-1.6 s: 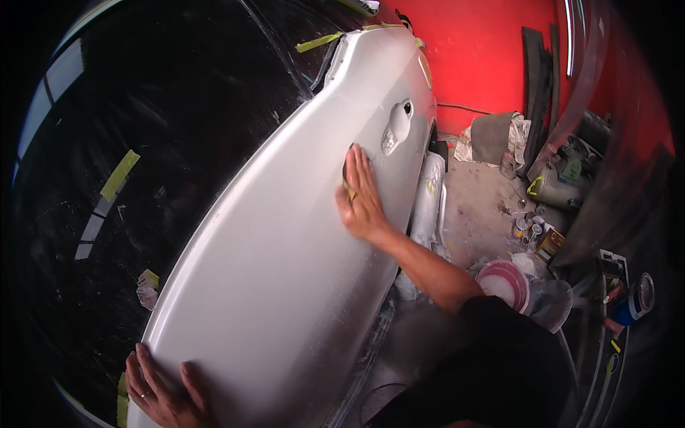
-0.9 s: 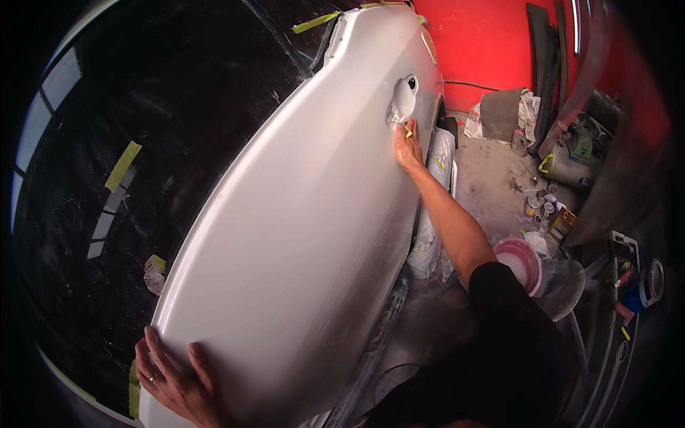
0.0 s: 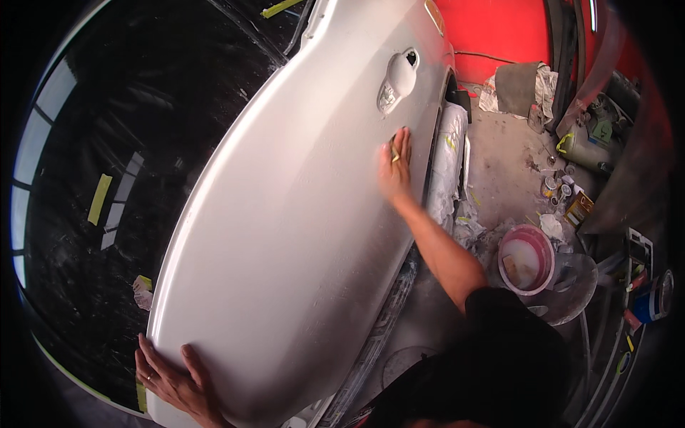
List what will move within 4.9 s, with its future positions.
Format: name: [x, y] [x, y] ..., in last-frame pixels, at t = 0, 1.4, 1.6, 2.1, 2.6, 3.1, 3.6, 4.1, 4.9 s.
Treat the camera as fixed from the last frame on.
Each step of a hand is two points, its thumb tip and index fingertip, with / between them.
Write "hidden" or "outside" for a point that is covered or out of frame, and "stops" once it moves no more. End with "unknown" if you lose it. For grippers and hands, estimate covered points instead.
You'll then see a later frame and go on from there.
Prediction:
gray sanding pad with yellow tape: [395, 155] [265, 285] [386, 123] [350, 184] [308, 257] [332, 178] [383, 130] [340, 205] [299, 185]
left hand: [178, 343]/[139, 333] [185, 312]/[163, 283] [204, 305]/[167, 274] [183, 303]/[168, 279] [171, 309]/[159, 286] [172, 307]/[162, 282] [172, 302]/[161, 275] [169, 307]/[157, 281] [170, 308]/[158, 281]
right hand: [399, 137]/[414, 124] [270, 298]/[259, 248] [366, 121]/[390, 98] [334, 186]/[356, 146] [310, 238]/[318, 185] [326, 191]/[339, 141] [364, 136]/[383, 107] [333, 199]/[349, 159] [300, 176]/[314, 133]

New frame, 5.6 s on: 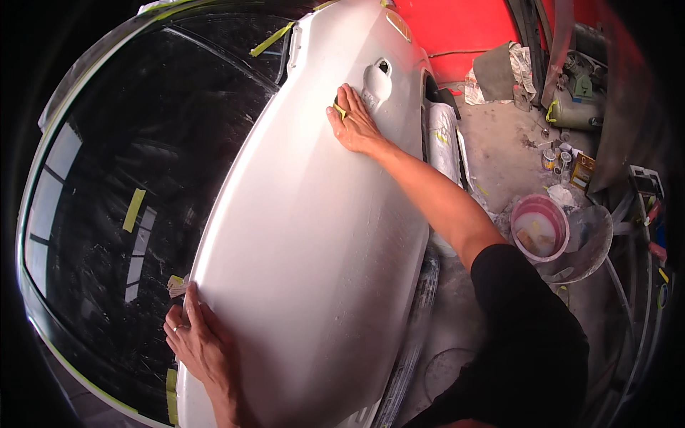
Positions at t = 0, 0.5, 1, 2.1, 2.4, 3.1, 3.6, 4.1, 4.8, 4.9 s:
gray sanding pad with yellow tape: [342, 109] [334, 120] [328, 209] [297, 113] [299, 94] [280, 193] [322, 101] [293, 106] [285, 112] [270, 198]
left hand: [197, 310]/[185, 286] [208, 306]/[192, 285] [239, 312]/[188, 291] [213, 304]/[194, 283] [215, 300]/[195, 278] [210, 307]/[192, 287] [210, 300]/[193, 279] [200, 309]/[192, 292] [207, 323]/[192, 303] [221, 327]/[202, 309]
right hand: [324, 119]/[338, 94] [318, 132]/[331, 104] [315, 198]/[319, 157] [275, 131]/[287, 100] [272, 113]/[283, 84] [276, 206]/[264, 159] [298, 130]/[302, 96] [264, 124]/[278, 95] [268, 127]/[276, 99] [263, 210]/[257, 170]

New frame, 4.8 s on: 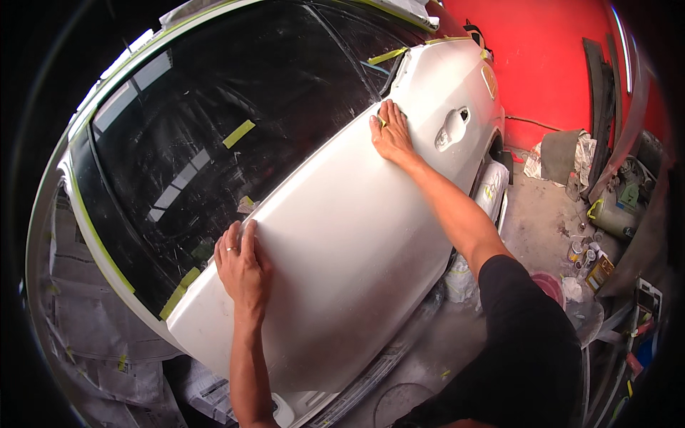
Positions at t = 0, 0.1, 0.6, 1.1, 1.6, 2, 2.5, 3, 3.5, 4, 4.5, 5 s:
gray sanding pad with yellow tape: [384, 120] [348, 179] [507, 301] [517, 310] [519, 301] [296, 341] [285, 351] [273, 327] [230, 286] [215, 366] [322, 338] [281, 351]
left hand: [252, 246]/[249, 225] [262, 255]/[256, 234] [493, 286]/[508, 289] [522, 319]/[528, 305] [521, 298]/[522, 298] [306, 327]/[278, 328] [288, 328]/[260, 349] [266, 309]/[234, 327] [213, 277]/[183, 301] [213, 341]/[201, 369] [301, 337]/[292, 363] [284, 334]/[267, 360]
right hand: [368, 125]/[380, 107] [339, 184]/[346, 153] [512, 285]/[500, 296] [559, 309]/[564, 301] [559, 307]/[561, 302] [485, 236]/[481, 229] [272, 133]/[258, 127] [287, 159]/[266, 152] [295, 192]/[273, 182] [289, 194]/[265, 186] [292, 196]/[265, 184] [285, 192]/[267, 173]

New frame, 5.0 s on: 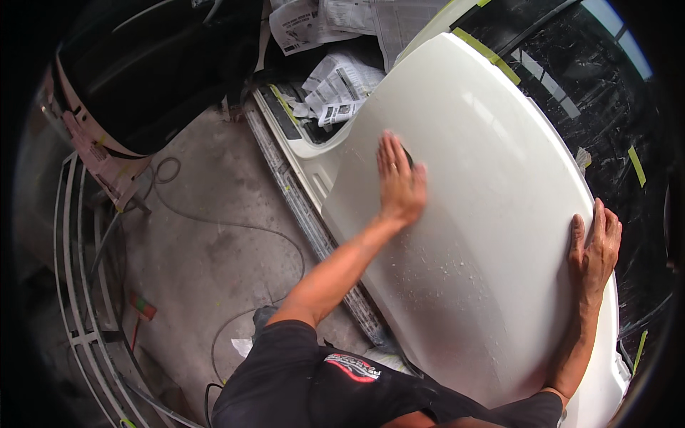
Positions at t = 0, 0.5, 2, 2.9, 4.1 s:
gray sanding pad with yellow tape: [399, 160] hidden [368, 127] [332, 159] [365, 242]
right hand: [581, 212]/[598, 193] [577, 207]/[595, 187] [563, 203]/[588, 185] [576, 194]/[594, 180] [591, 208]/[606, 196]

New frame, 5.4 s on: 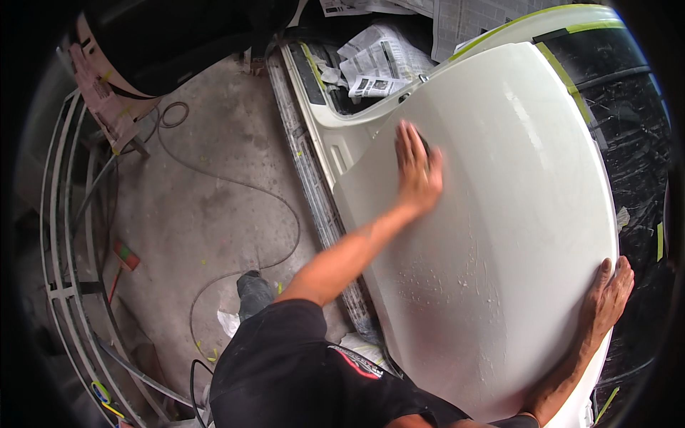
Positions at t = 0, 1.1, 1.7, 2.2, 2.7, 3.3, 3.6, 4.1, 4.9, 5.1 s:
gray sanding pad with yellow tape: [416, 150] [405, 126] [355, 185] [369, 218] [402, 229] [377, 163] [398, 155] [422, 129] [397, 337] [367, 361]
left hand: [441, 153]/[408, 126] [418, 132]/[392, 111] [359, 181]/[344, 181] [373, 211]/[356, 204] [406, 214]/[386, 200] [401, 168]/[377, 158] [419, 162]/[389, 147] [458, 150]/[421, 114] [393, 339]/[399, 325] [288, 396]/[326, 400]
right hand: [611, 260]/[624, 257] [612, 256]/[621, 252] [610, 250]/[622, 244] [614, 262]/[628, 257] [615, 267]/[628, 263] [612, 258]/[625, 253] [611, 260]/[625, 255] [609, 256]/[625, 252] [397, 351]/[411, 326] [369, 365]/[375, 367]

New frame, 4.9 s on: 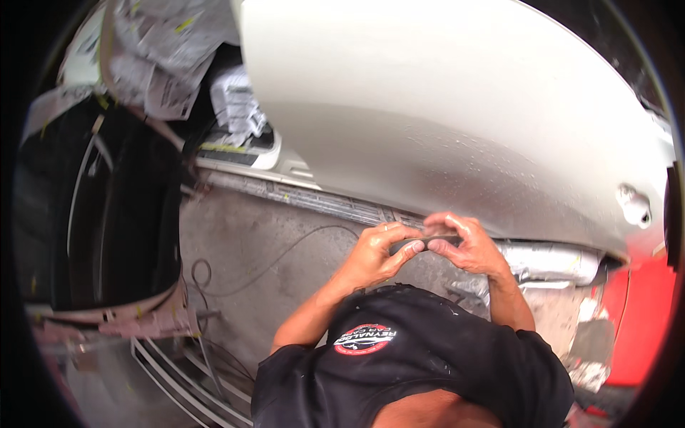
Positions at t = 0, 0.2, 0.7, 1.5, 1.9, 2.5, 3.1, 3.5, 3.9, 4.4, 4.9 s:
gray sanding pad with yellow tape: [424, 242] [450, 270] [376, 321] [461, 355] [500, 334] [586, 264] [631, 241] [606, 222] [619, 228] [649, 226] [625, 239]
left hand: [420, 247]/[417, 233] [337, 347]/[372, 333] [173, 328]/[211, 354] [419, 86]/[396, 31] [390, 58]/[373, 22] [608, 77]/[618, 78] [625, 96]/[630, 86] [624, 94]/[626, 79] [626, 100]/[627, 83] [626, 100]/[625, 77] [627, 107]/[624, 80]
right hand: [432, 251]/[430, 223] [453, 271]/[460, 268] [384, 321]/[392, 322] [460, 358]/[466, 358] [430, 347]/[432, 347] [584, 260]/[598, 270] [632, 229]/[635, 238] [608, 211]/[622, 218] [622, 225]/[635, 228] [643, 221]/[652, 225] [625, 229]/[637, 233]

